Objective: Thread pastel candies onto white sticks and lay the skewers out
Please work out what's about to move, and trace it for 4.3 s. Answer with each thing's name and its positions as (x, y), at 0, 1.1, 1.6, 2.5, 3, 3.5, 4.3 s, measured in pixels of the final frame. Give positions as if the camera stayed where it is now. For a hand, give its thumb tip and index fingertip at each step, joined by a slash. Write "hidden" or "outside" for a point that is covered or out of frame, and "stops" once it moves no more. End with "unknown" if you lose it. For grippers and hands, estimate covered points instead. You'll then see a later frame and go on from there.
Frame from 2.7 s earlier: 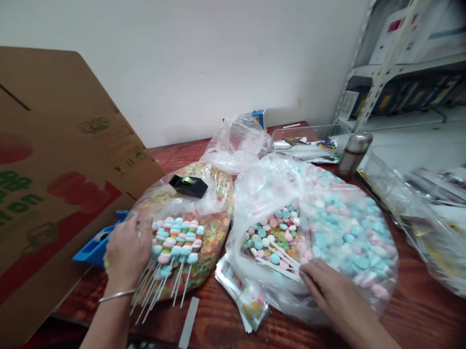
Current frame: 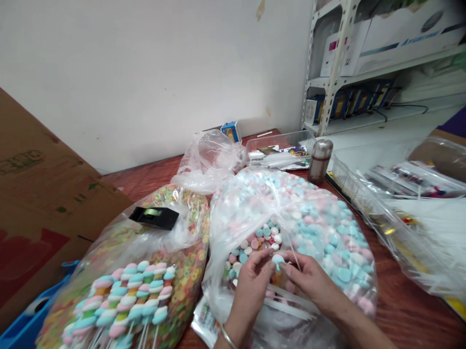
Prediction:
white stick with pastel candies: (296, 258) (280, 274) (281, 278) (284, 262) (274, 260) (279, 266) hidden
blue and pink marshmallow: (277, 260) (263, 261) (268, 265) (279, 262) (271, 260) (275, 264) (266, 255)
left hand: (277, 264)/(274, 253) (268, 267)/(264, 253) (271, 272)/(270, 259) (255, 266)/(264, 267) (252, 260)/(255, 262) (255, 252)/(253, 258) (254, 255)/(254, 257)
right hand: (278, 263)/(272, 260) (300, 298)/(283, 275) (301, 304)/(286, 287) (297, 272)/(290, 273) (286, 270)/(283, 272) (288, 270)/(290, 284) (273, 266)/(271, 269)

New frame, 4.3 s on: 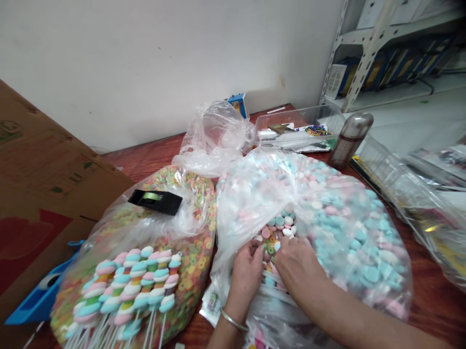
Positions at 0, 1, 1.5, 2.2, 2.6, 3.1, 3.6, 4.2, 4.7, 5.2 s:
white stick with pastel candies: hidden (290, 263) (292, 264) (301, 243) (308, 240) (298, 271) (299, 272) (294, 259) (296, 277) (298, 250)
blue and pink marshmallow: (278, 246) (288, 261) (290, 263) (299, 242) (306, 237) (301, 274) (301, 274) (293, 259) (297, 279) (300, 253)
white and pink marshmallow: hidden hidden hidden (282, 241) (294, 250) (274, 239) (280, 244) (287, 249) (285, 267) (289, 242)
left hand: (265, 246)/(265, 247) (280, 255)/(276, 246) (287, 252)/(292, 255) (286, 239)/(285, 235) (300, 257)/(296, 242) (281, 246)/(275, 233) (284, 252)/(281, 242) (290, 257)/(287, 246) (281, 251)/(296, 257) (277, 246)/(276, 235)
right hand: (287, 259)/(284, 261) (298, 272)/(289, 277) (295, 269)/(287, 276) (297, 252)/(286, 244) (299, 250)/(291, 239) (311, 291)/(307, 305) (309, 286)/(298, 295) (296, 266)/(294, 281) (309, 297)/(301, 301) (307, 268)/(306, 278)

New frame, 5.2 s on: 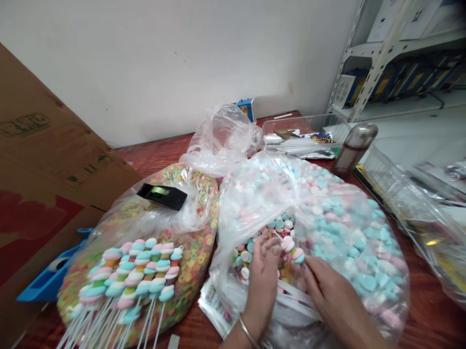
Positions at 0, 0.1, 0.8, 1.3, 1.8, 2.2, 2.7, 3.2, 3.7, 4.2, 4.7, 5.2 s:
white stick with pastel candies: (296, 253) (298, 249) (301, 266) (300, 269) (302, 270) (301, 273) (296, 283) (285, 219) (280, 222) (279, 228) (286, 229) (283, 235)
blue and pink marshmallow: (298, 256) (301, 251) (305, 271) (305, 274) (306, 275) (300, 277) (297, 286) (287, 222) (281, 224) (280, 231) (286, 232) (284, 239)
white and pink marshmallow: (288, 244) (290, 242) (292, 258) (291, 260) (292, 261) (289, 261) (287, 278) (279, 213) (273, 216) (272, 221) (278, 221) (277, 228)
green gummy ring: hidden hidden (282, 249) (282, 248) (281, 249) (287, 254) (280, 226) (275, 208) (268, 212) (268, 216) (274, 216) (272, 222)
left hand: (276, 246)/(275, 236) (273, 247)/(280, 237) (284, 247)/(278, 242) (278, 256)/(283, 251) (283, 248)/(280, 247) (287, 253)/(287, 249) (283, 262)/(301, 271) (255, 235)/(263, 228) (269, 233)/(274, 231) (247, 252)/(250, 238) (260, 243)/(264, 239) (280, 252)/(274, 250)
right hand: (303, 270)/(302, 280) (306, 262)/(309, 275) (312, 284)/(312, 296) (314, 288)/(308, 299) (315, 289)/(311, 300) (308, 289)/(300, 297) (301, 298)/(292, 302) (291, 230)/(286, 234) (287, 233)/(284, 233) (284, 243)/(279, 237) (288, 244)/(285, 240) (285, 250)/(281, 247)

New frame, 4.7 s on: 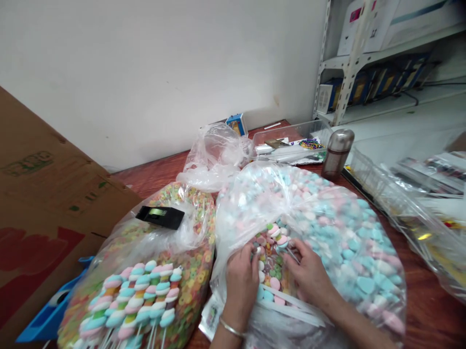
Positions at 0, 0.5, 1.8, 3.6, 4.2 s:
white stick with pastel candies: (281, 238) (278, 245) (294, 275) hidden (118, 307)
blue and pink marshmallow: (282, 241) (280, 249) (304, 283) hidden hidden
white and pink marshmallow: (274, 231) (272, 238) (288, 270) hidden hidden
green gummy ring: (269, 226) (267, 232) (280, 265) hidden hidden
blue and white marshmallow: hidden (274, 261) (268, 253) hidden hidden
left hand: (258, 255)/(261, 250) (276, 263)/(271, 261) (272, 258)/(266, 246) unknown
right hand: (285, 254)/(282, 250) (281, 260)/(278, 257) (314, 298)/(314, 311) (279, 291)/(274, 289) (285, 301)/(289, 309)

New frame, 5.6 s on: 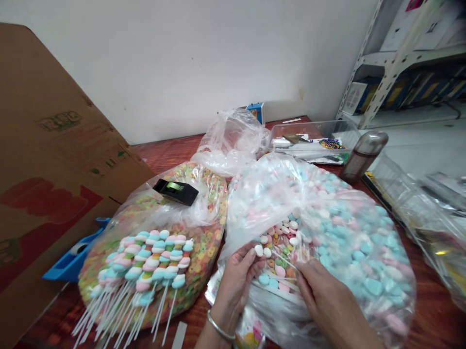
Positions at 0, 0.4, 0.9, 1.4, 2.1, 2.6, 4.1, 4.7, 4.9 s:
white stick: (286, 262) (263, 245) (283, 254) (278, 263) (278, 261) (272, 256) (284, 266) (295, 248) (291, 249)
white marshmallow: (258, 250) (251, 255) (268, 258) (261, 249) (267, 250) (261, 247) (276, 258) (289, 243) (285, 245)
left hand: (259, 250)/(259, 244) (255, 255)/(250, 246) (266, 256)/(269, 248) (267, 252)/(263, 242) (271, 256)/(267, 242) (266, 251)/(260, 240) (278, 265)/(279, 251) (256, 251)/(265, 247) (265, 247)/(274, 244)
right hand: (298, 274)/(293, 275) (271, 254)/(265, 245) (274, 260)/(269, 258) (297, 285)/(282, 265) (299, 285)/(283, 269) (291, 281)/(282, 266) (305, 287)/(289, 277) (304, 257)/(301, 263) (303, 258)/(298, 260)

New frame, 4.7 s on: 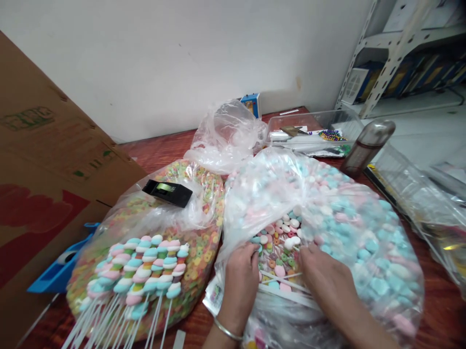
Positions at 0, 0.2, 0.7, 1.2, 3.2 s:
white stick: (297, 248) (292, 249) (292, 241) (302, 252) (295, 278)
white marshmallow: (290, 243) (286, 246) (285, 237) (295, 246) (290, 274)
left hand: (256, 254)/(265, 249) (266, 249)/(274, 245) (275, 238)/(281, 230) (276, 246)/(279, 230) (283, 259)/(299, 258)
right hand: (306, 257)/(303, 264) (306, 259)/(300, 262) (305, 250)/(299, 253) (306, 255)/(308, 271) (293, 283)/(286, 288)

